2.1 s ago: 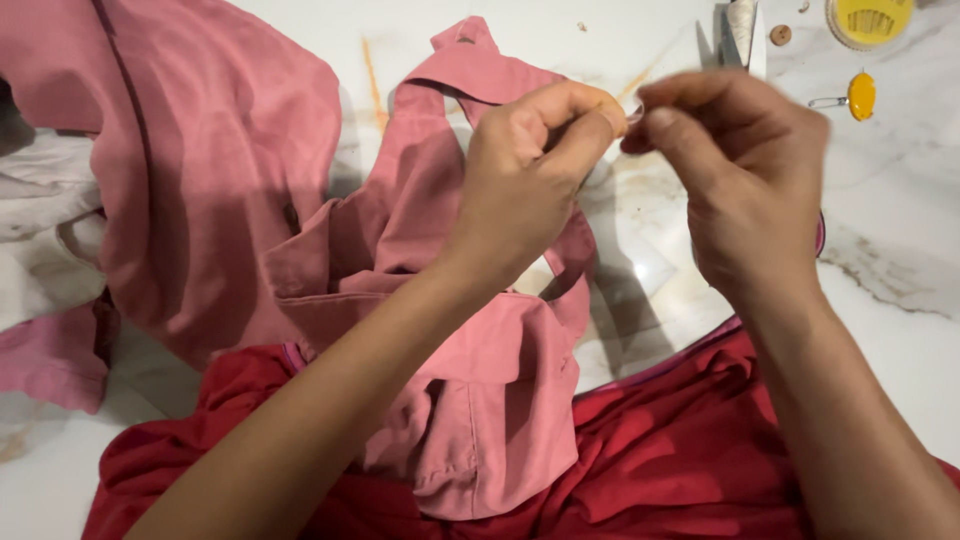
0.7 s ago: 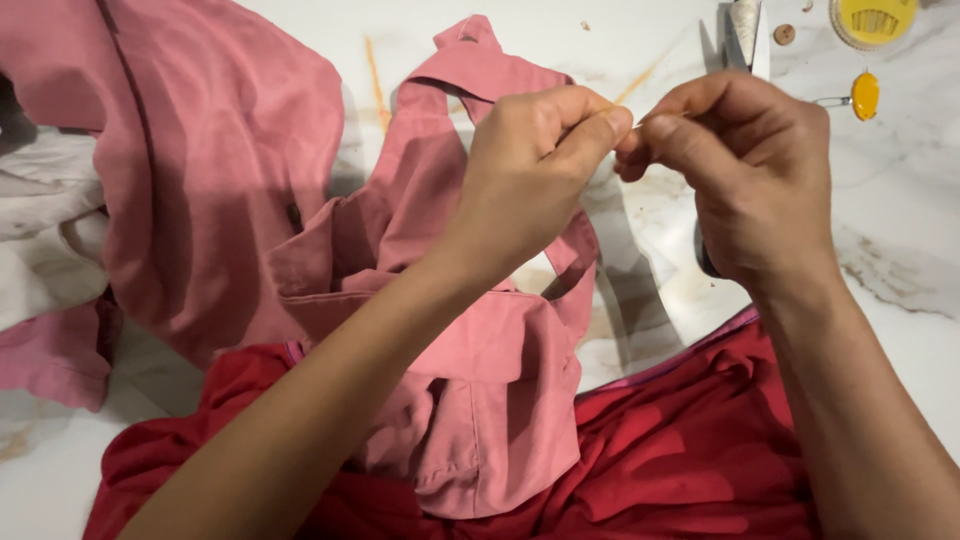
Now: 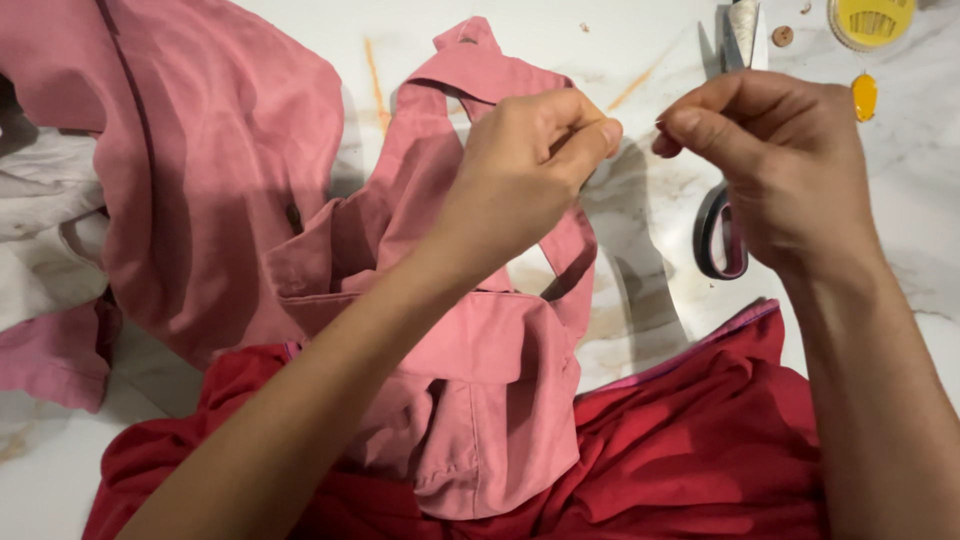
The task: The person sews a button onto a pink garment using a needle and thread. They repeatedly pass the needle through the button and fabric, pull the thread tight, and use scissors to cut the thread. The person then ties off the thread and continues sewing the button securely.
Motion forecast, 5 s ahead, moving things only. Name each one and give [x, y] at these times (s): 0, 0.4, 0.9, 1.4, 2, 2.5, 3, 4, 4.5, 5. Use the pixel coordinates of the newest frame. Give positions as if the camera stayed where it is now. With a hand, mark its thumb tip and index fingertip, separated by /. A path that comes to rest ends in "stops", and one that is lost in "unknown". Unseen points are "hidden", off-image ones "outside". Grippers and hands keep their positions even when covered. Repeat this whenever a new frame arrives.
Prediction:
sewing needle with white thread: [657, 125] [846, 35] [593, 165] [664, 124] [689, 72] [691, 94] [689, 63] [682, 57] [664, 69] [677, 57]
left hand: [617, 126]/[608, 151] [563, 121]/[544, 132] [586, 173]/[572, 185] [571, 160]/[541, 138] [580, 144]/[586, 123] [599, 113]/[612, 141] [625, 135]/[605, 76] [622, 133]/[612, 48] [610, 105]/[614, 105] [612, 116]/[624, 121]
right hand: [679, 121]/[675, 120] [879, 21]/[852, 41] [601, 170]/[584, 147] [675, 122]/[671, 130] [729, 83]/[741, 96] [718, 100]/[716, 108] [718, 78]/[712, 87] [715, 75]/[710, 85] [708, 85]/[710, 86] [719, 82]/[719, 83]

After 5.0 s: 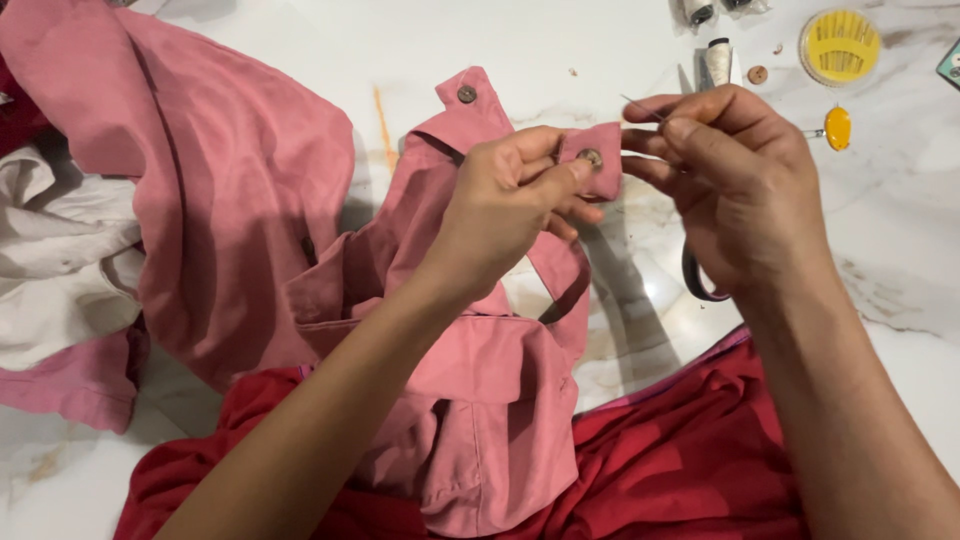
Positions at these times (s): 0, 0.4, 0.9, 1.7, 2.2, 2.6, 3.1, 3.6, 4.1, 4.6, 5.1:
sewing needle with white thread: [643, 108] [633, 194] [616, 152] [624, 160] [629, 157] [640, 155] [653, 155] [648, 166] [636, 165] [624, 164] [611, 163]
dark brown button: [590, 159] [591, 151] [586, 150] [576, 148] [583, 147] [594, 145] [606, 142] [618, 159] [592, 138] [597, 151] [601, 163]
left hand: [589, 159]/[602, 163] [582, 154]/[595, 142] [544, 142]/[572, 124] [560, 150]/[580, 136] [563, 148]/[590, 131] [578, 148]/[603, 128] [593, 144]/[607, 134] [609, 160]/[625, 146] [581, 140]/[585, 136] [584, 165]/[600, 157] [595, 167]/[604, 162]
right hand: [682, 129]/[681, 130] [663, 157]/[654, 160] [661, 159]/[659, 165] [665, 166]/[659, 169] [667, 163]/[659, 164] [674, 157]/[671, 167] [682, 156]/[684, 164] [651, 163]/[638, 157] [638, 169]/[649, 119] [609, 175]/[608, 159] [615, 167]/[628, 166]

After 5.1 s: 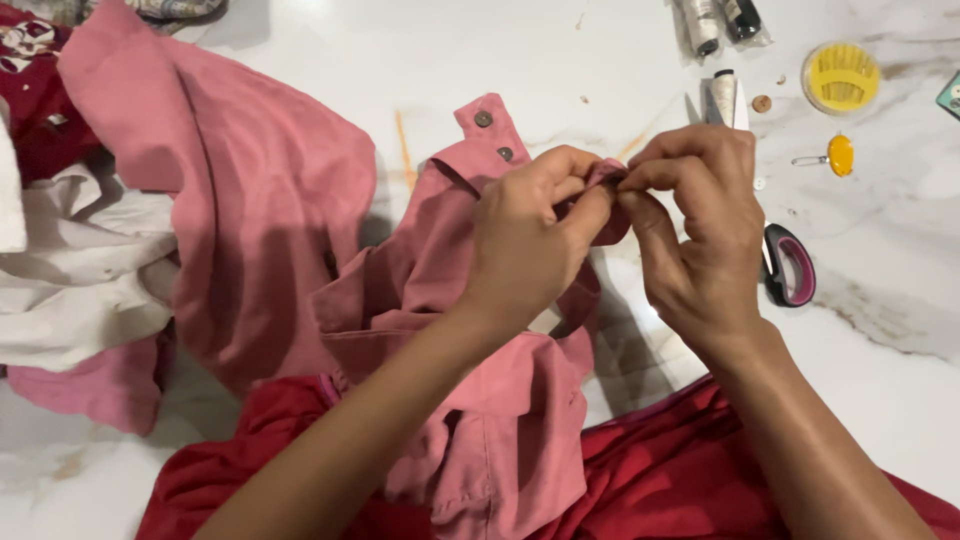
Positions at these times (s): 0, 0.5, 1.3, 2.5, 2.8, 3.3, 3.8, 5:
sewing needle with white thread: [618, 186] [670, 180] [616, 184] hidden hidden hidden hidden [618, 187]
dark brown button: [609, 186] [510, 135] [573, 167] [607, 180] [606, 179] [615, 183] [616, 184] [600, 190]
left hand: [603, 190]/[611, 185] [507, 130]/[502, 128] [567, 167]/[557, 178] [603, 176]/[607, 176] [604, 177]/[607, 176] [607, 183]/[612, 184] [611, 182]/[614, 181] [586, 190]/[593, 186]
right hand: [621, 190]/[634, 190] [682, 177]/[677, 178] [634, 197]/[626, 197] [629, 192]/[618, 193] [632, 191]/[621, 192] [637, 192]/[626, 189] [635, 201]/[628, 187] [636, 197]/[638, 183]

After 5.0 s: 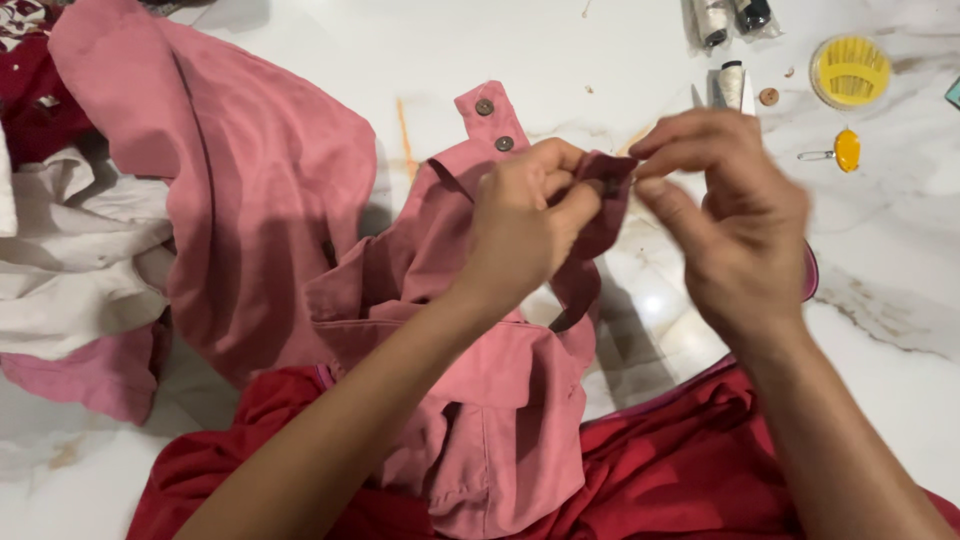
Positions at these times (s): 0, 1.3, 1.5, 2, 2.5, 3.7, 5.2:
sewing needle with white thread: [629, 181] [740, 126] [738, 128] [722, 131] [731, 130] [602, 189] [604, 197]
dark brown button: [609, 185] [531, 162] [532, 161] [543, 167] [533, 162] [595, 180] hidden
left hand: [595, 184]/[601, 180] [525, 159]/[522, 166] [526, 161]/[521, 169] [539, 164]/[533, 176] [527, 161]/[521, 169] [589, 175]/[586, 172] [602, 177]/[600, 173]
right hand: [646, 192]/[650, 178] [751, 128]/[758, 139] [752, 128]/[758, 135] [738, 133]/[744, 135] [742, 132]/[750, 138] [616, 204]/[607, 208] [612, 202]/[625, 205]

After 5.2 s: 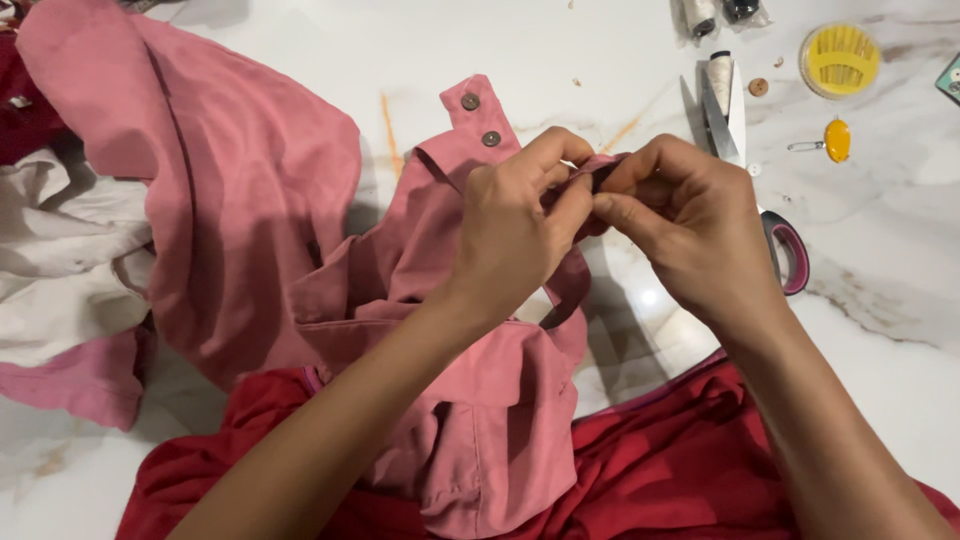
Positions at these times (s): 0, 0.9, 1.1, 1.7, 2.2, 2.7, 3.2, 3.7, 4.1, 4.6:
sewing needle with white thread: [594, 192] [691, 150] [711, 142] [725, 135] [686, 126] [679, 127] [613, 151] [619, 152] [638, 133] [629, 171]
dark brown button: hidden [620, 186] [607, 173] [604, 181] [617, 195] [617, 196] [607, 193] [615, 204] [600, 192] [592, 176]
left hand: [592, 172]/[589, 167] [599, 185]/[618, 169] [585, 176]/[601, 157] [586, 180]/[603, 171] [605, 196]/[612, 188] [601, 195]/[614, 186] [593, 190]/[598, 185] [598, 202]/[605, 198] [583, 191]/[597, 181] [579, 175]/[590, 181]
right hand: [603, 197]/[616, 200] [657, 174]/[649, 176] [740, 135]/[747, 149] [753, 122]/[755, 134] [694, 135]/[702, 132] [682, 144]/[696, 125] [626, 203]/[617, 195] [611, 194]/[632, 210] [648, 178]/[621, 177] [646, 173]/[634, 168]

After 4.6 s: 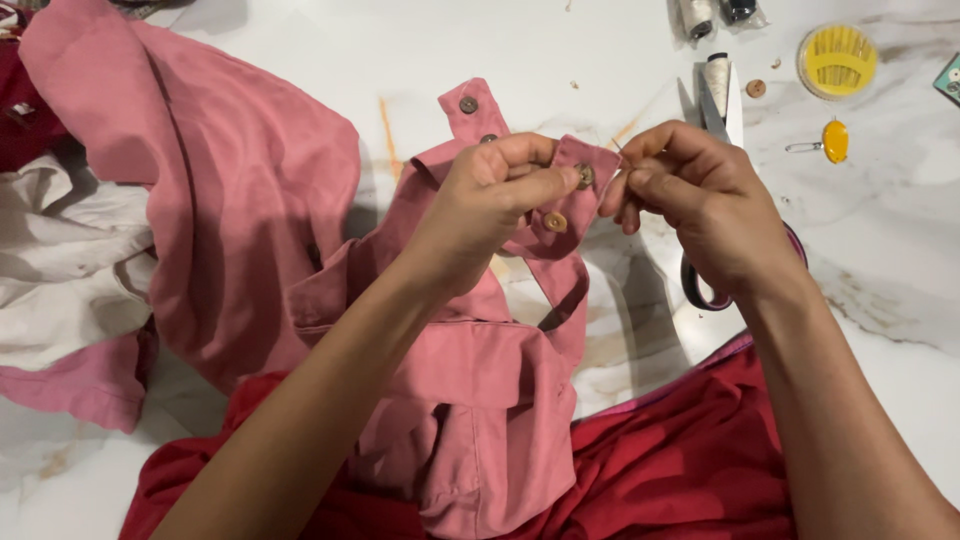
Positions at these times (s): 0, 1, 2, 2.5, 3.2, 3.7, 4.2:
sewing needle with white thread: [619, 170] [605, 186] [609, 186] [613, 186] [612, 187] [614, 185] [619, 186]
right hand: [636, 171]/[624, 167] [611, 188]/[605, 195] [613, 187]/[608, 196] [614, 185]/[609, 195] [616, 186]/[606, 193] [618, 184]/[611, 192] [621, 184]/[612, 182]

